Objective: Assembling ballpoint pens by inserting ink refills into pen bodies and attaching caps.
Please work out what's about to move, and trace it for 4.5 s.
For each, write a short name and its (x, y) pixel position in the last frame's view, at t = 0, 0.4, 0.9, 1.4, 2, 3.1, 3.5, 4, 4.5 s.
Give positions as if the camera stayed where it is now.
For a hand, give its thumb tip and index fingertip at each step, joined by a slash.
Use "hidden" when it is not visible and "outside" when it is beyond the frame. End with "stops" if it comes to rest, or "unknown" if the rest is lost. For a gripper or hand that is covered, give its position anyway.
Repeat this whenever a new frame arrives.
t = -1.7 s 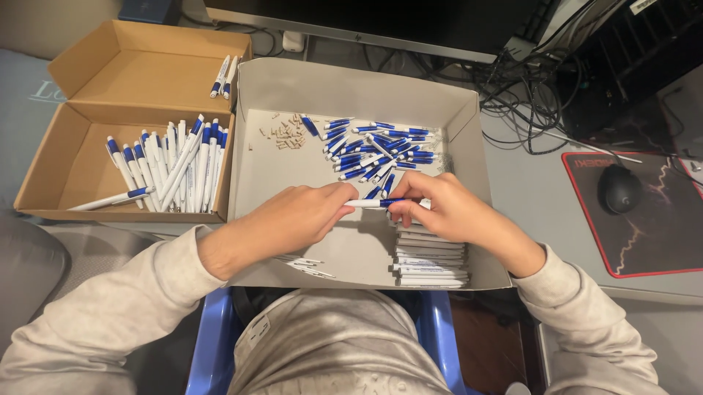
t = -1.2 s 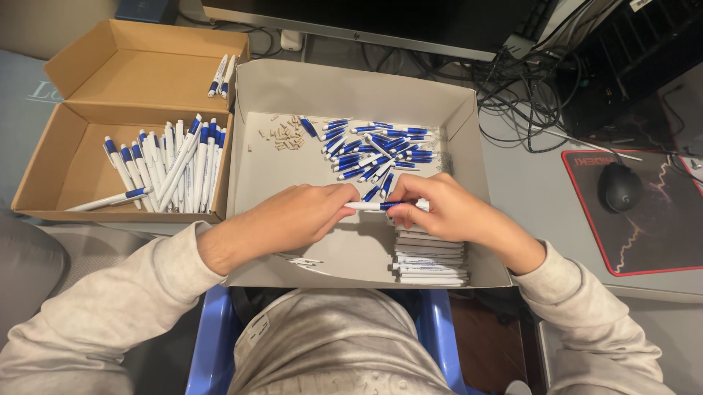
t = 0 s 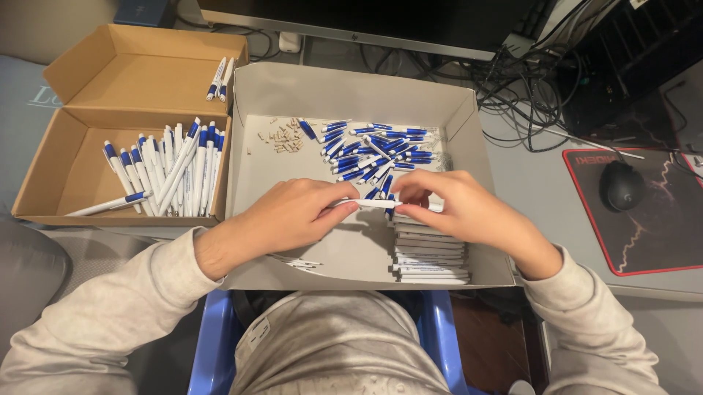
left hand: (347, 205)/(357, 205) (348, 210)/(370, 199) (346, 211)/(369, 201) (347, 212)/(367, 203) (349, 213)/(357, 212) (351, 220)/(358, 217) (354, 211)/(355, 218) (349, 222)/(353, 216) (349, 217)/(354, 215)
right hand: (403, 208)/(389, 192) (404, 208)/(396, 203) (407, 212)/(398, 206) (405, 208)/(401, 216) (404, 213)/(399, 211) (400, 219)/(398, 218) (402, 218)/(401, 220) (401, 220)/(401, 217) (403, 221)/(397, 212)

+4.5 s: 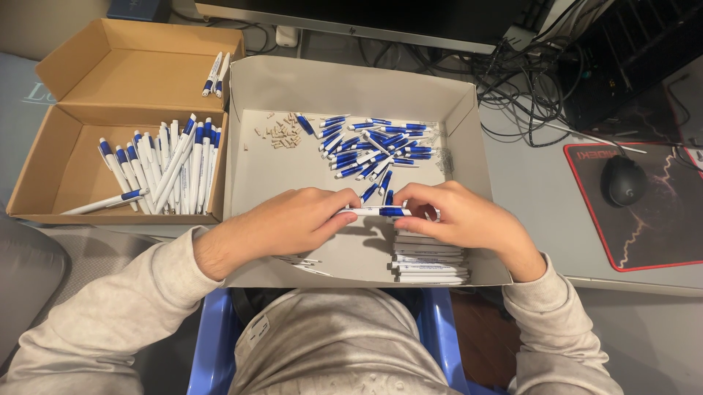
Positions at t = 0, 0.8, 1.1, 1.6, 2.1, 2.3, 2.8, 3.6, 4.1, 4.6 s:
right hand: (403, 220)/(397, 210) (401, 215)/(398, 218) (401, 215)/(396, 216) (401, 214)/(396, 223) (400, 217)/(398, 224) (401, 220)/(394, 214) (400, 223)/(397, 217) (402, 215)/(394, 225) (401, 211)/(409, 232) (398, 221)/(395, 221)

